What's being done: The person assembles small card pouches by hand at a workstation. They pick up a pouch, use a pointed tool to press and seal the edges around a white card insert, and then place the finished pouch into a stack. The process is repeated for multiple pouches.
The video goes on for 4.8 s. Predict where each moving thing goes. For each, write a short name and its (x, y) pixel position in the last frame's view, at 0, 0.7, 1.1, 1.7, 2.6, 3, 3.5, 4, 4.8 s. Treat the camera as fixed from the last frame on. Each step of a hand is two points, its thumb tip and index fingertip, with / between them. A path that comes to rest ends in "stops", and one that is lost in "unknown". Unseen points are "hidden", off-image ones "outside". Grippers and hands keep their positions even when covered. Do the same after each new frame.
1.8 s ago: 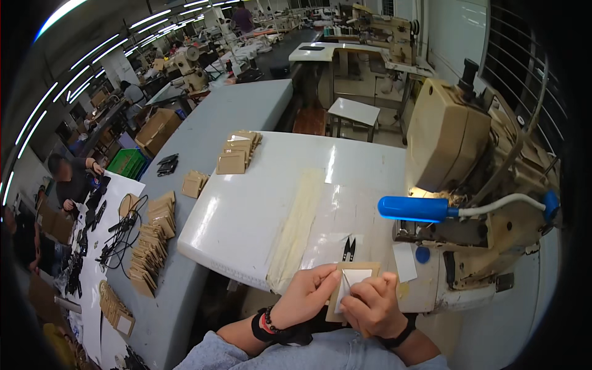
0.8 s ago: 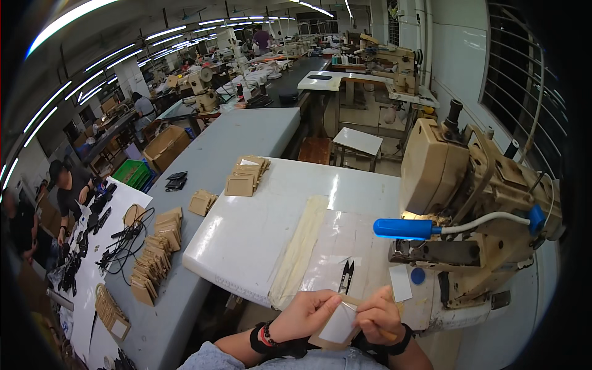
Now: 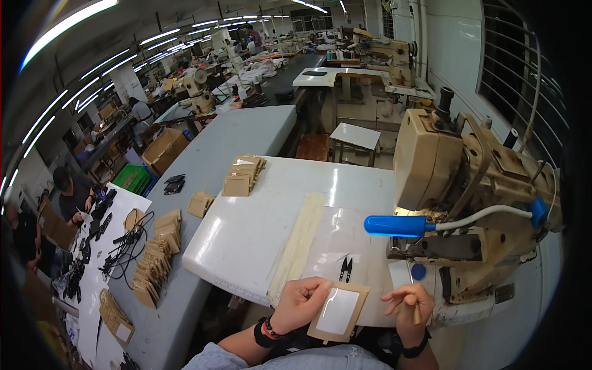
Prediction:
tan card pouch with white insert: (339, 312) (366, 300) (376, 301) (360, 301) (359, 308) (365, 305) (368, 306) (369, 306) (372, 296)
wooden-handled awl: (415, 311) (399, 304) (408, 303) (393, 303) (392, 309) (398, 301) (399, 304) (400, 304) (381, 315)
left hand: (327, 285)/(334, 290) (351, 279)/(358, 283) (356, 281)/(360, 280) (342, 279)/(342, 281) (343, 282)/(346, 285) (340, 286)/(350, 286) (347, 289)/(350, 289) (348, 290)/(351, 290) (356, 292)/(364, 282)
right hand: (410, 298)/(394, 297) (382, 294)/(381, 302) (392, 293)/(391, 301) (375, 294)/(376, 301) (375, 298)/(377, 306) (381, 294)/(379, 303) (381, 297)/(382, 304) (382, 296)/(383, 303) (372, 314)/(371, 305)

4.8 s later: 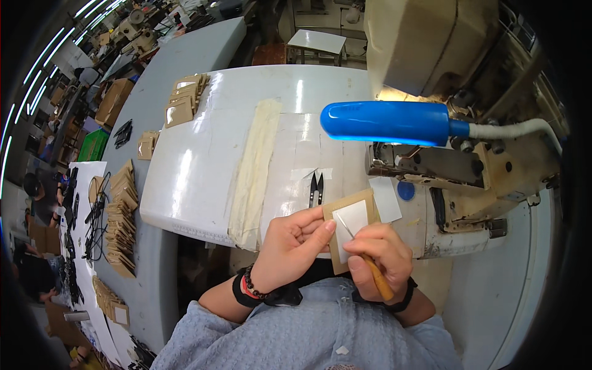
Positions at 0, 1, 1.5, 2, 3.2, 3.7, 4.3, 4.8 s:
tan card pouch with white insert: (353, 231) (352, 226) (352, 240) (355, 239) (336, 252) (336, 253) (345, 257) (349, 262)
wooden-handled awl: (367, 260) (365, 260) (378, 240) (380, 262) (351, 264) (418, 263) (396, 246) (396, 245)
left hand: (331, 225)/(340, 209) (331, 226)/(339, 207) (333, 234)/(342, 220) (329, 229)/(341, 218) (320, 227)/(329, 224) (316, 227)/(325, 225) (318, 234)/(325, 234) (318, 242)/(326, 242)
right hand: (355, 259)/(353, 247) (355, 251)/(348, 245) (379, 237)/(366, 245) (368, 254)/(360, 251) (340, 267)/(342, 255) (405, 261)/(390, 244) (369, 224)/(367, 245) (368, 226)/(366, 247)

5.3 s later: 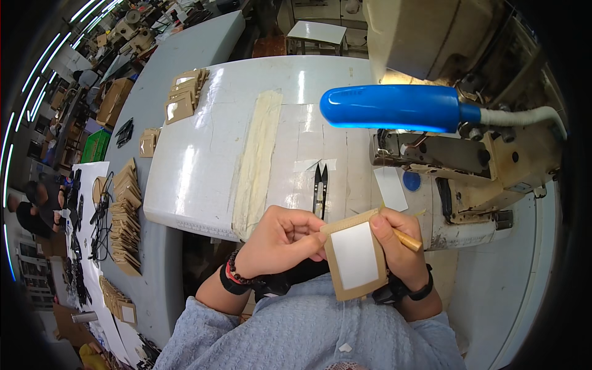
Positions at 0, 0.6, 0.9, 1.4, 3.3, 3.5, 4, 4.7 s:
tan card pouch with white insert: (355, 255) (353, 253) (350, 248) (333, 213) (327, 214) (325, 213) (317, 214) (303, 210)
wooden-handled awl: (403, 238) (401, 238) (404, 237) (399, 234) (393, 229) (391, 229) (384, 226) (389, 220)
left hand: (322, 235)/(329, 237) (326, 227)/(327, 235) (322, 222)/(325, 228) (290, 201)/(301, 204) outside outside (262, 281)/(269, 278) (289, 219)/(295, 191)
right hand: (374, 219)/(371, 239) (373, 217)/(368, 238) (377, 213)/(369, 234) (375, 215)/(366, 229) (370, 209)/(360, 226) (370, 209)/(360, 226) (360, 209)/(352, 222) (370, 197)/(357, 195)

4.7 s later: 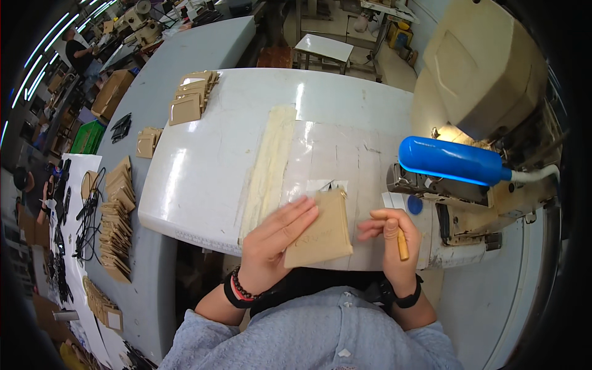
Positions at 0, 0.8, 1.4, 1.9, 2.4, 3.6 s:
tan card pouch with white insert: (322, 231) (332, 229) (333, 229) (333, 229) (332, 230) (336, 222)
wooden-handled awl: (401, 242) (387, 255) (387, 252) (387, 251) (394, 253) (400, 234)
left hand: (306, 238)/(317, 212) (294, 227)/(290, 197) (297, 227)/(283, 192) (302, 229)/(325, 209) (300, 228)/(324, 212) (319, 228)/(329, 226)
right hand: (386, 221)/(371, 218) (364, 244)/(356, 238) (366, 240)/(358, 236) (363, 240)/(359, 235) (379, 235)/(359, 235) (379, 228)/(372, 217)

